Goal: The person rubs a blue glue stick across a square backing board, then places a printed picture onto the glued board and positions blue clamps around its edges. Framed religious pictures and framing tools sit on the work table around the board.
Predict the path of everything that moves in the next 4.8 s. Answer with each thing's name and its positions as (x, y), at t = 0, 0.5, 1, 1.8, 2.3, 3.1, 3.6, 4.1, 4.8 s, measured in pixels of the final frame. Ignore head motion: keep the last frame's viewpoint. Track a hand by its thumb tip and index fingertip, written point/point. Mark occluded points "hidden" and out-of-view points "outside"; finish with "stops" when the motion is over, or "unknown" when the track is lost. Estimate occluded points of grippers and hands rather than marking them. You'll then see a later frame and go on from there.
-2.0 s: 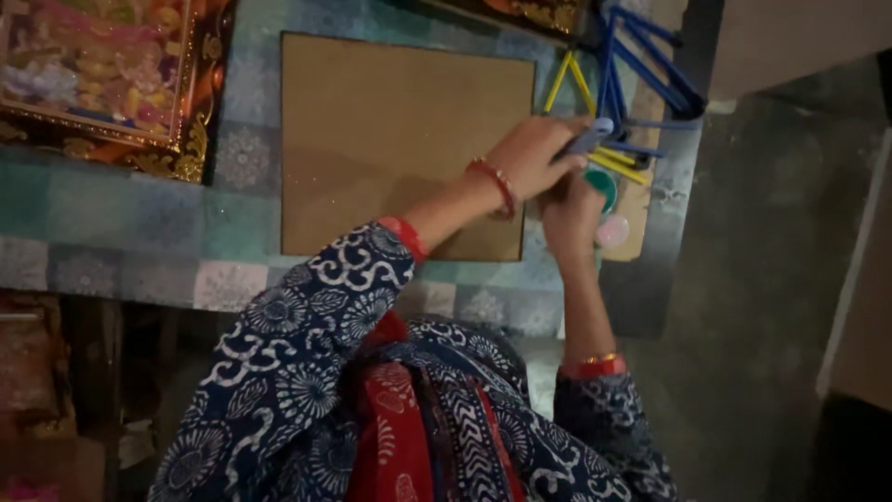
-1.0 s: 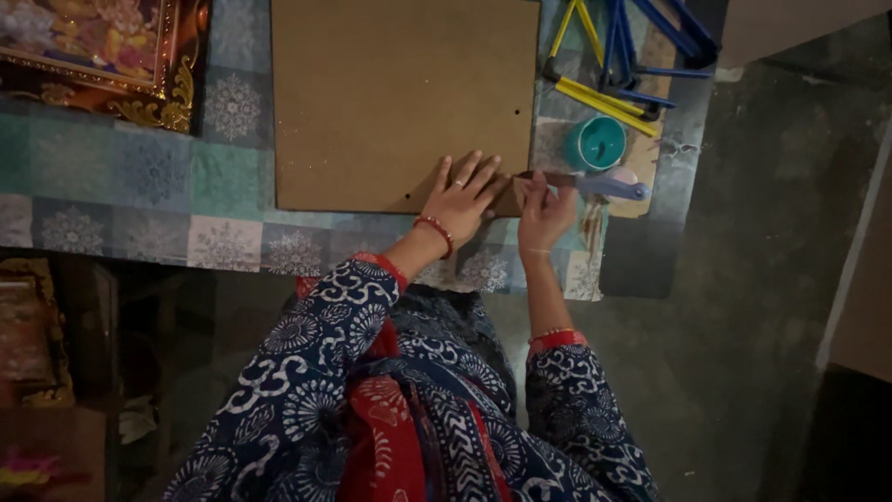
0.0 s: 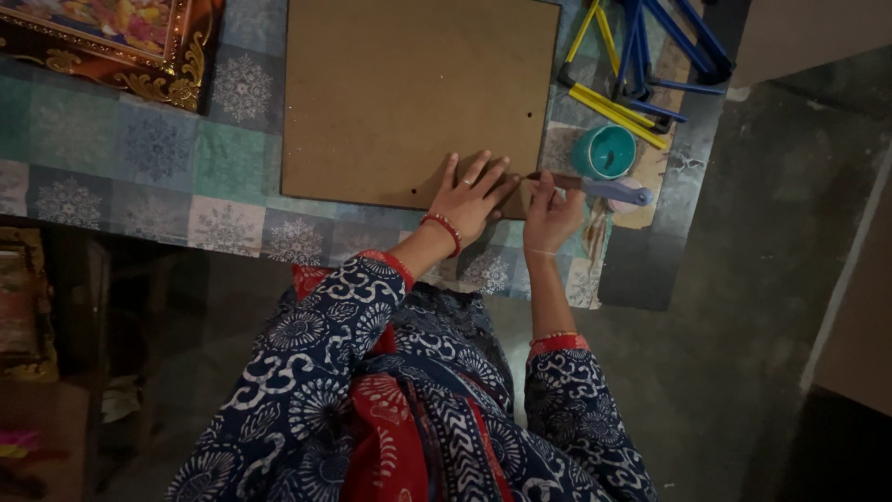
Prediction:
knife with light blue handle: (588, 185) (586, 184) (573, 176) (594, 147) (595, 132) (588, 134) (577, 128) (582, 131) (576, 121)
left hand: (495, 211)/(515, 177) (496, 211)/(515, 177) (562, 187)/(570, 144) (586, 170)/(592, 138) (590, 147)/(589, 118) (579, 145)/(594, 113) (561, 144)/(582, 114) (566, 144)/(585, 113) (557, 139)/(577, 108)
right hand: (545, 177)/(554, 177) (546, 177)/(553, 179) (533, 184)/(542, 175) (566, 151)/(536, 140) (535, 169)/(537, 154) (565, 145)/(552, 128) (534, 167)/(541, 146) (539, 158)/(543, 147) (542, 169)/(543, 156)

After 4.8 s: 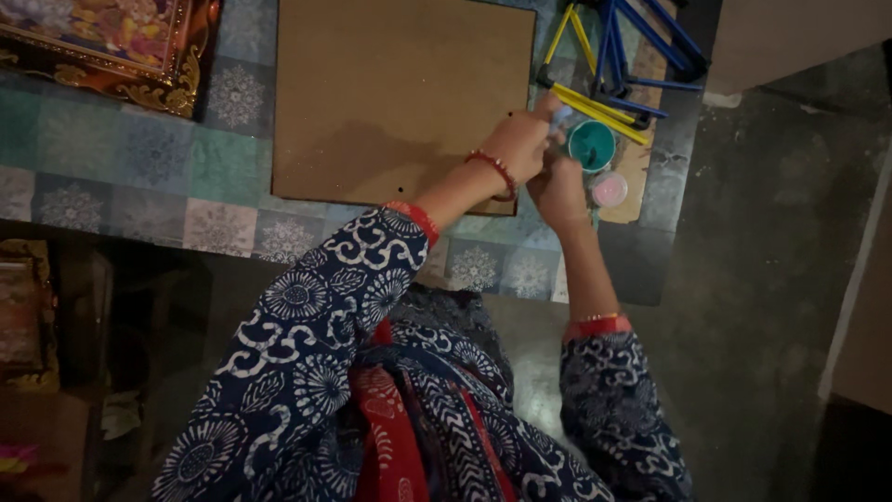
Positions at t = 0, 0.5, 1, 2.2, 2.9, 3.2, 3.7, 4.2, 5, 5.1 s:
knife with light blue handle: (559, 121) (560, 124) (553, 121) (552, 147) (553, 136) (553, 132) (558, 130) (542, 124) (526, 191) (524, 195)
left hand: (540, 139)/(558, 107) (550, 145)/(560, 120) (554, 138)/(552, 111) (552, 164)/(556, 130) (551, 150)/(562, 141) (554, 152)/(555, 114) (532, 146)/(555, 102) (531, 135)/(540, 119) (448, 205)/(469, 191) (447, 214)/(468, 196)
right hand: (529, 170)/(530, 157) (556, 146)/(549, 132) (528, 157)/(531, 154) (528, 156)/(523, 150) (532, 169)/(549, 154) (529, 169)/(539, 166) (532, 168)/(531, 161) (520, 153)/(526, 152) (486, 188)/(498, 186) (488, 190)/(499, 188)

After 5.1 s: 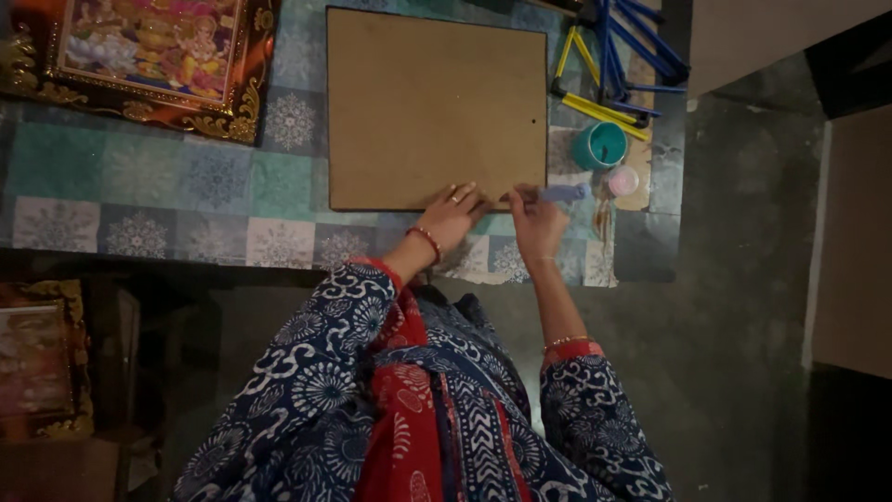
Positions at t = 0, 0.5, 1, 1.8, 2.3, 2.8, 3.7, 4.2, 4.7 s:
knife with light blue handle: (545, 194) (546, 199) (545, 204) (537, 190) (533, 171) (535, 159) (538, 154) (550, 157) (528, 161)
left hand: (472, 220)/(490, 201) (475, 228)/(488, 198) (470, 222)/(487, 193) (533, 212)/(538, 177) (536, 187)/(540, 161) (535, 175)/(537, 156) (530, 170)/(528, 162) (532, 182)/(533, 162) (523, 175)/(527, 162)
right hand: (512, 192)/(520, 191) (513, 193)/(518, 189) (514, 195)/(519, 191) (509, 194)/(511, 194) (503, 191)/(515, 180) (504, 189)/(510, 172) (527, 155)/(546, 152) (535, 161)/(547, 148) (516, 183)/(520, 180)

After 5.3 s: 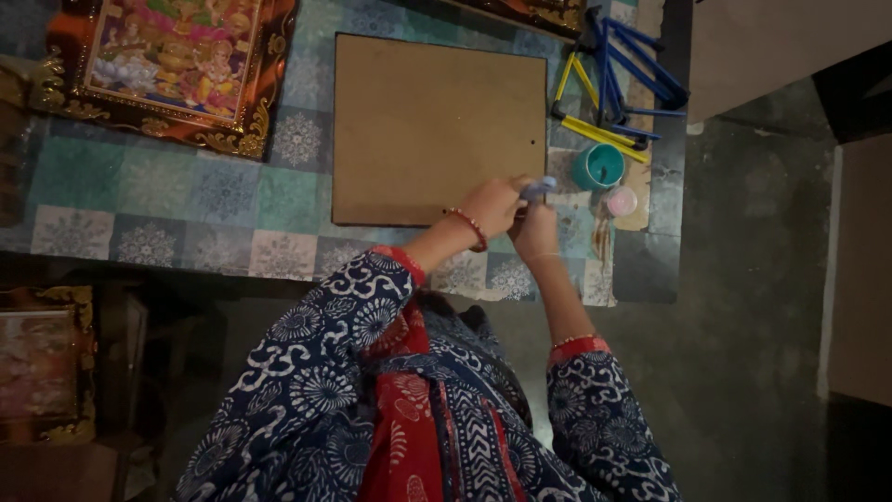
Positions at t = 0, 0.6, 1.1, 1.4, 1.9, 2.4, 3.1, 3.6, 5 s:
knife with light blue handle: (535, 190) (533, 178) (523, 170) (538, 189) (531, 186) (520, 171) (519, 178) (528, 204) (561, 181)
left hand: (524, 204)/(535, 185) (525, 196)/(523, 179) (516, 188)/(521, 175) (526, 204)/(530, 181) (523, 202)/(536, 178) (525, 189)/(512, 174) (516, 201)/(517, 178) (397, 214)/(385, 205) (355, 157)/(348, 171)
right hand: (511, 210)/(518, 201) (509, 210)/(514, 206) (503, 216)/(508, 200) (501, 210)/(514, 199) (506, 209)/(513, 195) (491, 207)/(499, 208) (491, 204)/(502, 206) (481, 215)/(485, 215) (531, 193)/(552, 178)

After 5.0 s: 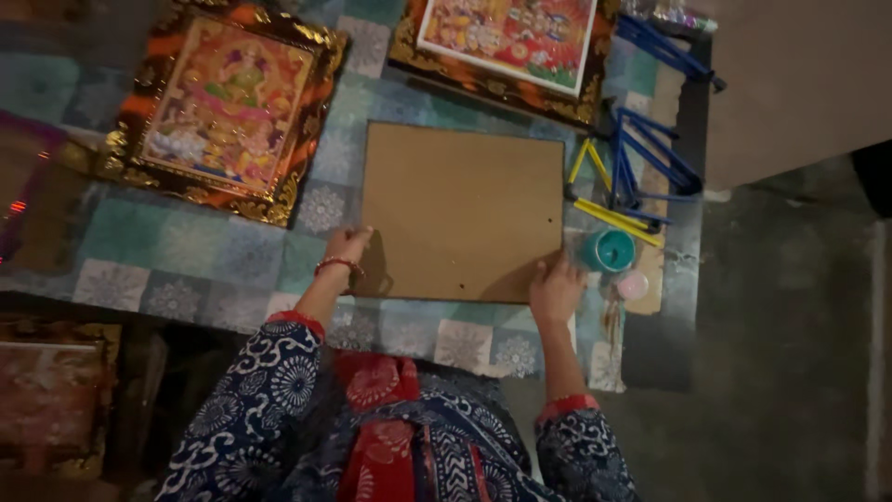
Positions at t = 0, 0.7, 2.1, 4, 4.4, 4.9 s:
red and gold picture frame with brown backing board: (461, 213) (447, 218) (483, 278) (224, 117) stops
left hand: (375, 221)/(368, 232) (348, 237)/(348, 233) (366, 276)/(327, 236) (288, 73)/(277, 53) (417, 52)/(398, 32) (415, 55)/(401, 40)
right hand: (543, 263)/(566, 249) (554, 254)/(547, 260) (586, 275)/(591, 240) (559, 141)/(580, 128) (587, 112)/(590, 107) (594, 116)/(601, 111)

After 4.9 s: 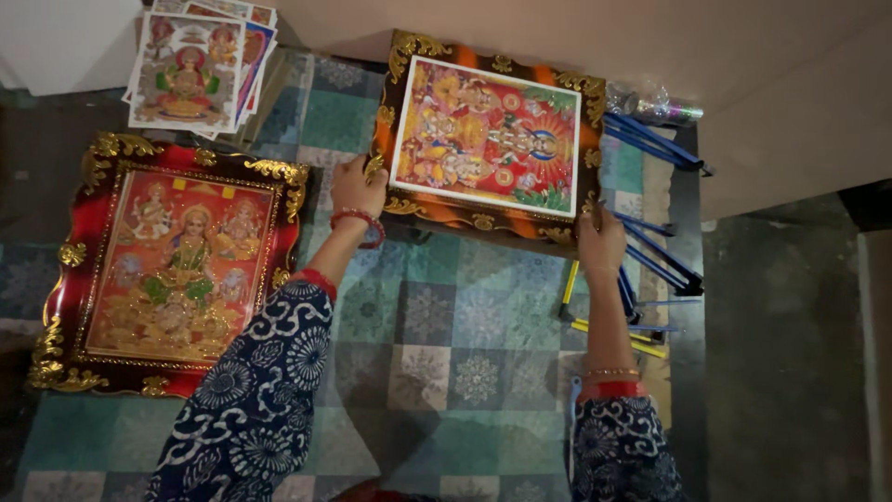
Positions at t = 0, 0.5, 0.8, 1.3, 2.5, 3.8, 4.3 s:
white-bordered deity print: (486, 138) (486, 138) (492, 139) (491, 137) (399, 347) (388, 369) (396, 383)
blue V-shaped plastic clamp: (626, 290) (626, 290) (626, 290) (626, 290) (626, 290) (606, 251) (602, 268)
left hand: (387, 166)/(370, 150) (404, 172)/(383, 131) (428, 175)/(397, 131) (426, 142)/(403, 128) (332, 384)/(322, 372) (344, 360)/(324, 359) (376, 368)/(366, 356)
right hand: (582, 212)/(589, 204) (580, 195)/(581, 184) (553, 180)/(567, 180) (558, 174)/(564, 180) (480, 379)/(484, 356) (629, 307)/(634, 304) (634, 160)/(659, 129)

